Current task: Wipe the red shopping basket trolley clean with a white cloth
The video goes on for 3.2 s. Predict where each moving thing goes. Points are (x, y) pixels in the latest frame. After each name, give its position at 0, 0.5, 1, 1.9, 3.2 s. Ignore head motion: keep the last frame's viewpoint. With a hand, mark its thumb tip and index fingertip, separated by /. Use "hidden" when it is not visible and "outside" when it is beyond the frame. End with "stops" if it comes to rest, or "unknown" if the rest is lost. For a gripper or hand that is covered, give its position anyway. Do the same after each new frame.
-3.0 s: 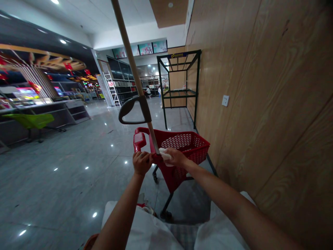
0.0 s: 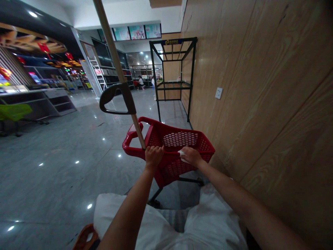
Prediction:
white cloth: (182, 155) (182, 154) (174, 153) (176, 152) (187, 150)
right hand: (180, 156)/(180, 152) (180, 156)/(179, 152) (174, 156)/(171, 151) (175, 153)/(172, 149) (185, 150)/(183, 147)

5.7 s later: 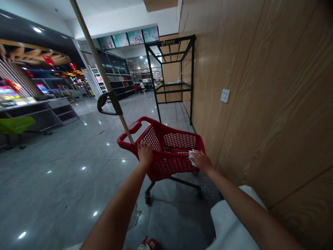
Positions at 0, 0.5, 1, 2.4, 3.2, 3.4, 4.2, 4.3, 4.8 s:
red shopping basket trolley: (166, 149) (164, 146) (161, 154) (159, 163) stops
white cloth: (193, 157) (182, 159) (173, 179) (172, 194) (183, 184) (184, 186) (172, 188) (178, 182) (177, 183)
left hand: (152, 148)/(153, 146) (181, 159)/(178, 153) (167, 170)/(162, 163) (162, 183)/(161, 173) (159, 184)/(159, 172) (159, 184)/(159, 171) (165, 186)/(163, 175) (166, 186)/(164, 175) (172, 189)/(168, 175)
right hand: (190, 158)/(188, 153) (182, 160)/(181, 155) (174, 187)/(168, 176) (176, 200)/(167, 193) (184, 190)/(179, 183) (183, 191)/(180, 184) (173, 191)/(167, 184) (178, 189)/(172, 182) (179, 191)/(171, 182)

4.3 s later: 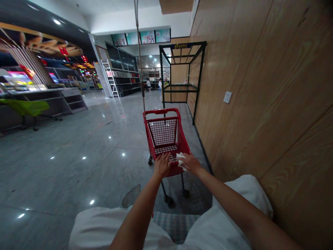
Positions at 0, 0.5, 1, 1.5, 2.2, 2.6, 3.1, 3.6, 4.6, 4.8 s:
white cloth: (181, 160) (180, 160) (184, 165) (182, 163) (178, 167) (170, 169) (171, 171) (170, 171) (189, 166) (179, 171)
left hand: (171, 161)/(170, 153) (177, 162)/(174, 153) (178, 165)/(176, 160) (177, 174)/(174, 156) (165, 170)/(163, 154) (167, 169)/(166, 155) (168, 169)/(168, 155) (168, 169)/(167, 155) (170, 173)/(168, 155) (158, 171)/(160, 157)
right hand: (181, 165)/(176, 159) (181, 166)/(175, 159) (179, 153)/(179, 154) (181, 166)/(176, 150) (175, 168)/(175, 159) (171, 170)/(168, 166) (171, 170)/(169, 166) (169, 171)/(167, 166) (189, 165)/(184, 163) (180, 172)/(175, 168)

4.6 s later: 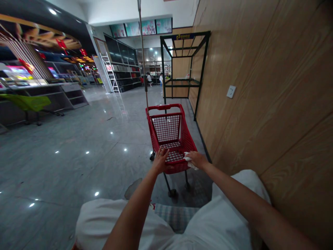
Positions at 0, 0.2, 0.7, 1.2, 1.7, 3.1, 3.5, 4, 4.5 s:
red shopping basket trolley: (170, 139) (171, 140) (174, 142) (178, 143) stops
white cloth: (189, 160) (179, 165) (176, 158) (172, 158) (190, 145) (197, 152) (202, 144) (203, 150) (199, 151)
left hand: (171, 167)/(169, 150) (159, 165)/(161, 152) (172, 169)/(169, 154) (170, 162)/(167, 163) (171, 162)/(167, 161) unknown
right hand: (190, 160)/(185, 157) (180, 166)/(176, 162) (177, 159)/(170, 157) (172, 158)/(169, 156) (187, 147)/(185, 144) (180, 148)/(181, 150) (198, 139)/(198, 140) (186, 144)/(188, 145) (178, 146)/(181, 148)

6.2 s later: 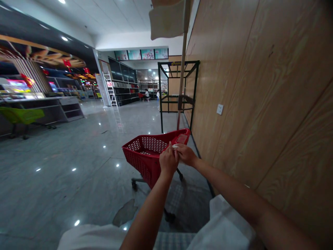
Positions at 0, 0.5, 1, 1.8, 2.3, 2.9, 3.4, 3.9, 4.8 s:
red shopping basket trolley: (155, 156) (152, 157) (152, 158) (153, 156) (155, 156) (159, 154) (166, 152) stops
white cloth: (176, 147) (175, 139) (178, 140) (181, 138) (181, 138) (185, 138) (186, 138) (184, 143) (170, 158)
left hand: (176, 151)/(170, 143) (172, 155)/(171, 159) (170, 158)/(170, 163) (169, 158)/(168, 164) (170, 157)/(170, 164) (164, 155)/(163, 163) (149, 149)/(153, 151) (145, 142)/(145, 139) (164, 154)/(160, 158)
right hand: (176, 152)/(171, 149) (176, 142)/(172, 139) (179, 141)/(173, 141) (182, 140)/(176, 139) (183, 140)/(177, 140) (186, 138)/(182, 137) (187, 140)/(183, 140) (184, 147)/(179, 145) (166, 150)/(162, 153)

